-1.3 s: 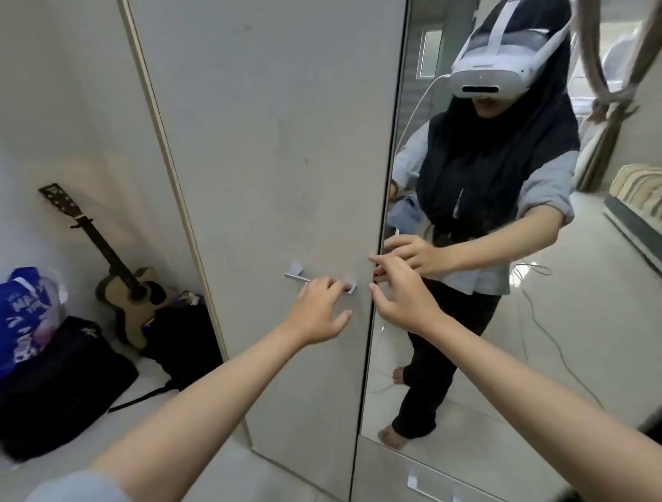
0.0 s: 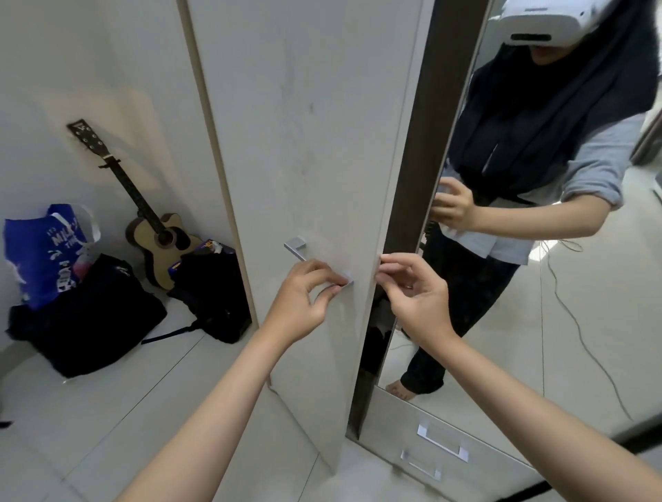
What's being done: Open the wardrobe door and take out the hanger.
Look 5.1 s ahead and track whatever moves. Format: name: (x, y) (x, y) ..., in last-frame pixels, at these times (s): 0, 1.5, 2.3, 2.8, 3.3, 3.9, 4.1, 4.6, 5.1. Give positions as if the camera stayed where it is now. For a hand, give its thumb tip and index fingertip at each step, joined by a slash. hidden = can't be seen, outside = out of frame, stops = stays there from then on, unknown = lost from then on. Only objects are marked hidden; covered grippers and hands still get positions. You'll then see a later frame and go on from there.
white wardrobe door: (305, 207) (85, 124) (86, 81) outside stops
left hand: (337, 286)/(345, 284) outside outside outside (136, 3)/outside outside outside outside outside
right hand: (378, 277)/(379, 260) outside outside (10, 119)/outside (195, 8)/outside outside outside outside outside

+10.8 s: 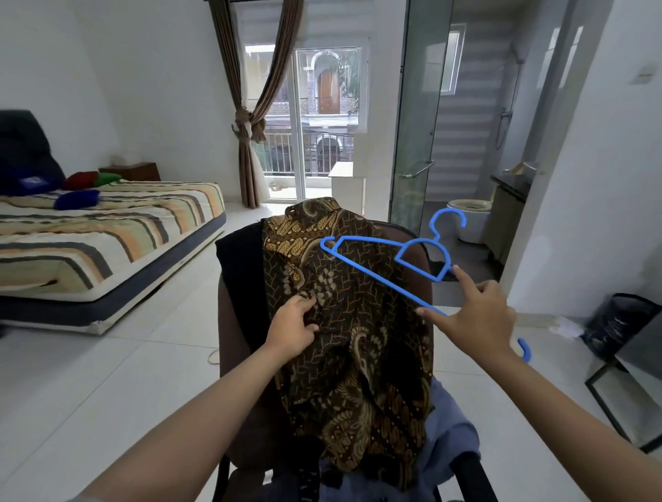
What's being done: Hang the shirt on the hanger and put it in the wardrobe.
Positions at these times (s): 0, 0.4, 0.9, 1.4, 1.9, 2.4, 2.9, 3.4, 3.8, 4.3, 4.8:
blue plastic hanger: (418, 272) (428, 276) (430, 262) (415, 268) (417, 264) (400, 251) (412, 235) (432, 236) (410, 250) (380, 233) (321, 243)
brown batik shirt: (350, 340) (354, 345) (349, 342) (346, 348) (346, 340) (340, 355) (319, 368) (328, 367) (330, 381) (292, 381) (296, 408)
left hand: (318, 323)/(313, 292) (316, 279)/(294, 243) (341, 308)/(353, 276) (313, 288)/(303, 267) (283, 242)/(276, 218) (295, 220)/(314, 198) (376, 209)/(398, 172) (370, 207)/(420, 162) (361, 219)/(401, 179) (323, 193)/(366, 150) (260, 197)/(303, 164)
right hand: (417, 308)/(457, 268) (429, 315)/(468, 272) (429, 302)/(472, 258) (419, 304)/(452, 259) (421, 307)/(454, 261) (407, 301)/(449, 243) (426, 291)/(480, 219) (442, 296)/(495, 214) (430, 308)/(474, 217) (397, 388)/(394, 340) (526, 387)/(489, 312)

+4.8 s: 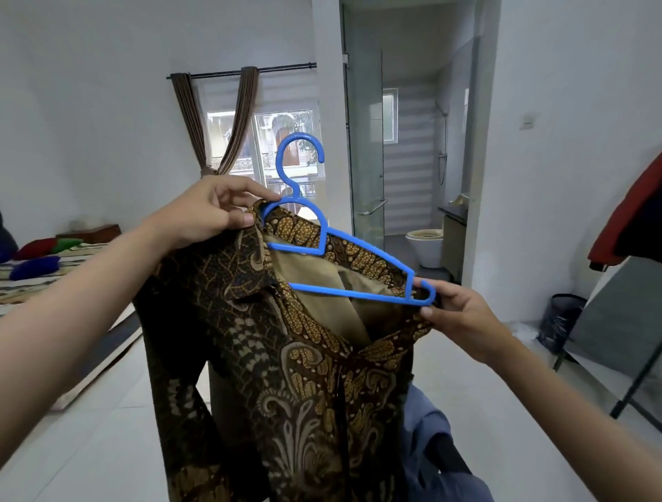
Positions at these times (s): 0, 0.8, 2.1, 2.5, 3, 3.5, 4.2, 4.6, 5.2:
blue plastic hanger: (296, 248) (332, 259) (342, 281) (346, 260) (333, 252) (256, 240) (323, 333) hidden hidden
brown batik shirt: (290, 367) (312, 378) (333, 388) (334, 371) (319, 365) (236, 395) outside hidden hidden
left hand: (255, 224)/(281, 202) (290, 245)/(319, 220) (307, 274)/(306, 263) (276, 259)/(276, 263) (238, 261)/(250, 256) (148, 260)/(153, 258) (145, 312)/(139, 312) unknown
right hand: (426, 316)/(408, 283) (389, 301)/(391, 276) (335, 249)/(337, 242) (339, 222)/(342, 215) (331, 211)/(324, 196) (242, 241)/(249, 206) (257, 331)/(249, 247) unknown

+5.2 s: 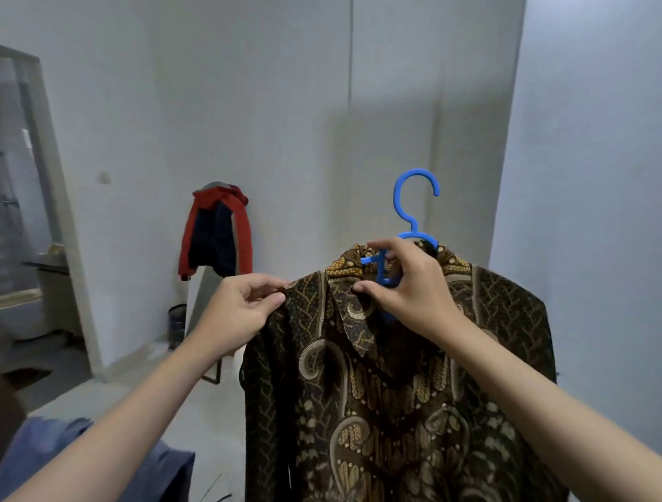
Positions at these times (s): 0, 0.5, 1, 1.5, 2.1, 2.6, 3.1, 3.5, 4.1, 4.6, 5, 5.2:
blue plastic hanger: (412, 273) (559, 289) outside outside outside outside outside outside outside stops
brown batik shirt: (398, 388) (535, 447) (599, 478) outside outside outside outside outside outside stops
left hand: (282, 297)/(294, 288) (412, 310)/(421, 310) (528, 327)/(548, 304) (642, 264)/outside outside outside outside outside outside outside outside outside
right hand: (351, 285)/(368, 243) (488, 289)/(514, 252) (622, 304)/outside outside outside outside outside outside outside outside outside outside

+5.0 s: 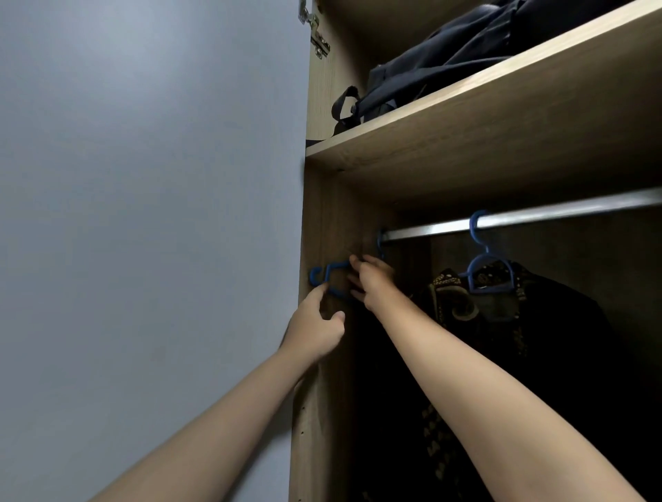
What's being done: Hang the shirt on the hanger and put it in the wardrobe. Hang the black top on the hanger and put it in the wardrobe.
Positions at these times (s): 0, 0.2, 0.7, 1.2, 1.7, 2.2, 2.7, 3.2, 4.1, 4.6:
blue plastic hanger: (369, 283) (371, 282) (372, 283) (380, 280) (393, 269) (339, 294) hidden hidden hidden hidden
left hand: (344, 309)/(327, 278) (344, 308)/(323, 269) (344, 304)/(316, 265) (339, 296)/(322, 264) (336, 277)/(337, 263) (227, 329)/(238, 299) unknown
right hand: (348, 260)/(359, 255) (349, 255)/(369, 255) (352, 260)/(368, 260) (351, 255)/(364, 254) (360, 245)/(376, 241) (293, 255)/(323, 241) unknown

